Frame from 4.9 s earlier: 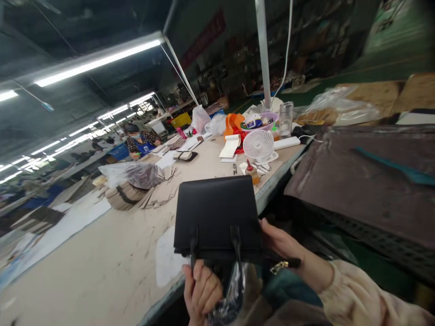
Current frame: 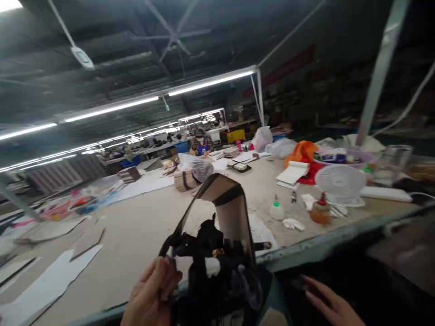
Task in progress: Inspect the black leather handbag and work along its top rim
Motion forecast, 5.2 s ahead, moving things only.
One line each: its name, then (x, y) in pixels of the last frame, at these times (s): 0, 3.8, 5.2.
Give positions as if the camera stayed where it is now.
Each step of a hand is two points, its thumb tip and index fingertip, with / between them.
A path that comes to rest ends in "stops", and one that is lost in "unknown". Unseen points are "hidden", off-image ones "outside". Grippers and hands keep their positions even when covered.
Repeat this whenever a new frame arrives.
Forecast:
black leather handbag: (214, 243) (300, 295) (245, 266)
left hand: (167, 260)/(169, 270) (220, 297)/(214, 303) (210, 247)/(210, 256)
right hand: (310, 295)/(301, 282) (361, 294)/(342, 286) (235, 246)/(229, 247)

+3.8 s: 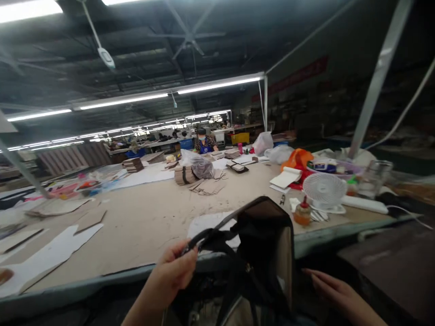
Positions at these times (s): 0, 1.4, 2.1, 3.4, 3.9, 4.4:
black leather handbag: (255, 258) (225, 247) (229, 230) (233, 229) stops
left hand: (195, 251)/(191, 259) (198, 230)/(197, 238) (214, 214)/(211, 203) (217, 209)/(217, 208) (218, 211)/(214, 207) (219, 214)/(217, 208)
right hand: (313, 274)/(303, 271) (219, 229)/(214, 230) (221, 209)/(225, 212) (234, 205)/(237, 208) (230, 211)/(225, 204) (223, 211)/(217, 211)

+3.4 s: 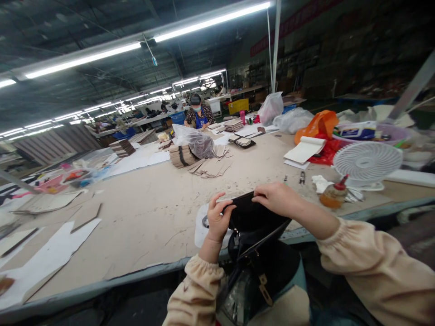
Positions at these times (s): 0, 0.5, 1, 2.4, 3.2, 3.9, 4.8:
black leather handbag: (257, 231) (256, 231) (257, 232) (262, 234) (265, 233) (265, 236) (263, 230)
left hand: (232, 205)/(232, 203) (233, 207)/(226, 200) (234, 210)/(230, 201) (241, 212)/(242, 206) (240, 205)/(243, 205) (242, 203)/(243, 205) (244, 198)/(245, 200)
right hand: (255, 198)/(258, 201) (250, 207)/(243, 198) (242, 209)/(234, 209) (243, 206)/(245, 208) (247, 202)/(252, 205) (259, 198)/(266, 201) (258, 194)/(264, 196)

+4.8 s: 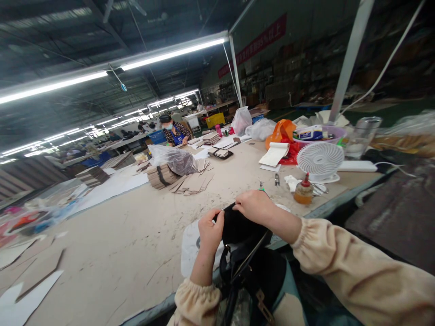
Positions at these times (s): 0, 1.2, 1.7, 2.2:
right hand: (235, 206)/(241, 206) (239, 202)/(244, 202) (246, 198)/(248, 194) (246, 198)/(248, 197)

